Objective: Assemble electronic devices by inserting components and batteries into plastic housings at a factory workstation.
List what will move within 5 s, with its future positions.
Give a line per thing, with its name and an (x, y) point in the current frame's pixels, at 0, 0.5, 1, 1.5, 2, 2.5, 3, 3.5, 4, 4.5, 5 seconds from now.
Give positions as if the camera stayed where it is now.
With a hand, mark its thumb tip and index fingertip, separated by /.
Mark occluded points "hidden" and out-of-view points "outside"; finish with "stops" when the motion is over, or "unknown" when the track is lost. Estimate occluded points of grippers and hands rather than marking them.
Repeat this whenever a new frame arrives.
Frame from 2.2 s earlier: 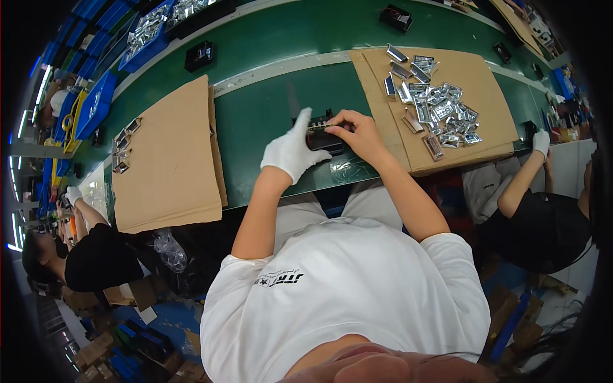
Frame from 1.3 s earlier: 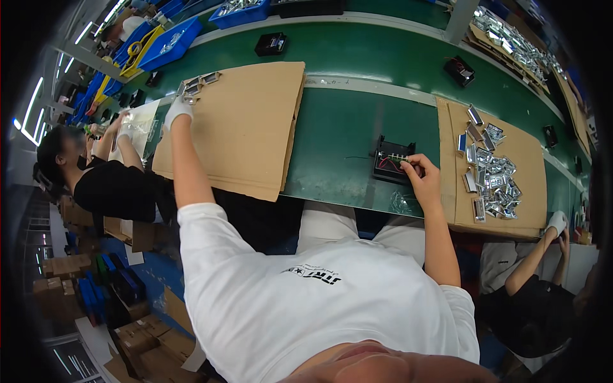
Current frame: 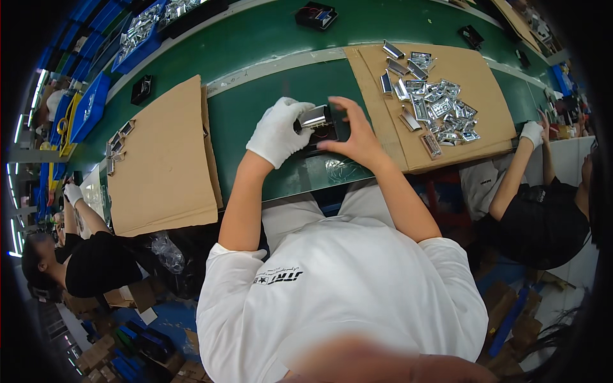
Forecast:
black plastic housing with wired circuit board: (318, 132) (317, 131) (321, 132) (322, 133) (319, 137) (132, 96) stops
black plastic housing with wired circuit board: (470, 36) (470, 36) (470, 36) (470, 36) (470, 36) (470, 36) (391, 10) (334, 116) (323, 143) (318, 152) (311, 149)
chrome reflector: (313, 117) (308, 111) (311, 111) (314, 115) (315, 119) (308, 10) (308, 10) (308, 10) hidden hidden hidden
left hand: (304, 128)/(310, 108) (301, 121)/(310, 100) (299, 120)/(308, 102) (303, 120)/(305, 107) (313, 112)/(303, 112) (267, 82)/(266, 79) (279, 86)/(279, 81) (298, 120)/(305, 115) (317, 154)/(323, 150) (315, 163)/(321, 157) (308, 127)/(300, 130)
right hand: (326, 138)/(330, 109) (325, 150)/(331, 94) (327, 150)/(324, 102) (327, 148)/(323, 104) (327, 147)/(323, 101) (354, 40)/(357, 20) (389, 24)/(390, 21) (328, 100)/(319, 94) (333, 127)/(330, 121) (328, 130)/(323, 128) (327, 132)/(329, 123)

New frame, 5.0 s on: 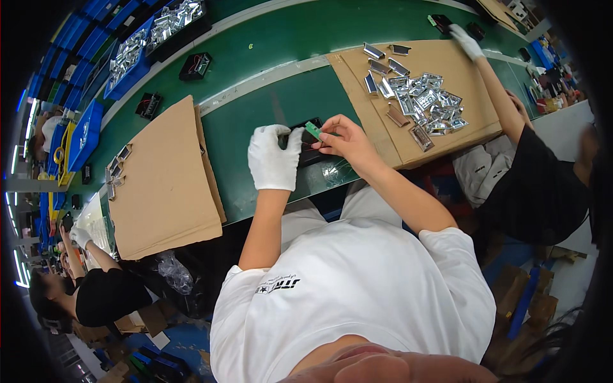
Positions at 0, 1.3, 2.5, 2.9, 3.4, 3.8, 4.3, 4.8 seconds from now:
black plastic housing with wired circuit board: (306, 144) (295, 156) (297, 151) (309, 147) (313, 144) stops
chrome reflector: hidden hidden (269, 135) (300, 131) (302, 136) (305, 136) (303, 136) (300, 133)
left hand: (301, 134)/(293, 139) (302, 145)/(295, 141) (246, 142)/(245, 134) (288, 132)/(287, 136) (300, 145)/(295, 133) (298, 146)/(298, 126) (297, 146)/(298, 127) (294, 143)/(294, 127)
right hand: (320, 136)/(321, 128) (319, 145)/(322, 143) (319, 147)/(320, 145) (318, 147)/(321, 144) (318, 146)/(322, 144) (322, 166)/(325, 149) (322, 162)/(322, 145) (325, 165)/(318, 123)

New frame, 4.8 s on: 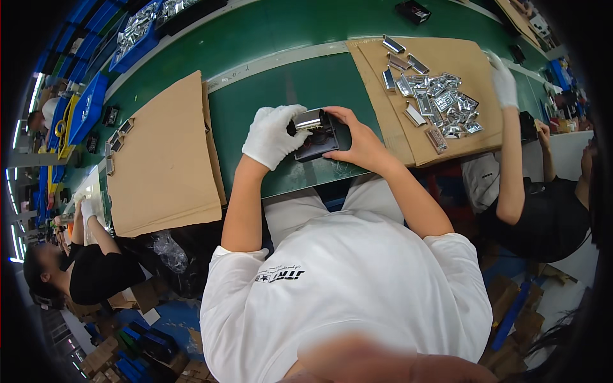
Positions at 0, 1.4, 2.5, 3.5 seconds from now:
black plastic housing with wired circuit board: (321, 136) (315, 137) (318, 137) (293, 15)
chrome reflector: (307, 120) (311, 121) (310, 122) (303, 17)
left hand: (300, 131)/(302, 114) (298, 130)/(302, 117) (308, 124)/(301, 111) (286, 111)/(287, 106)
right hand: (330, 156)/(327, 112) (324, 152)/(326, 138) (327, 156)/(323, 112) (290, 113)/(283, 96)

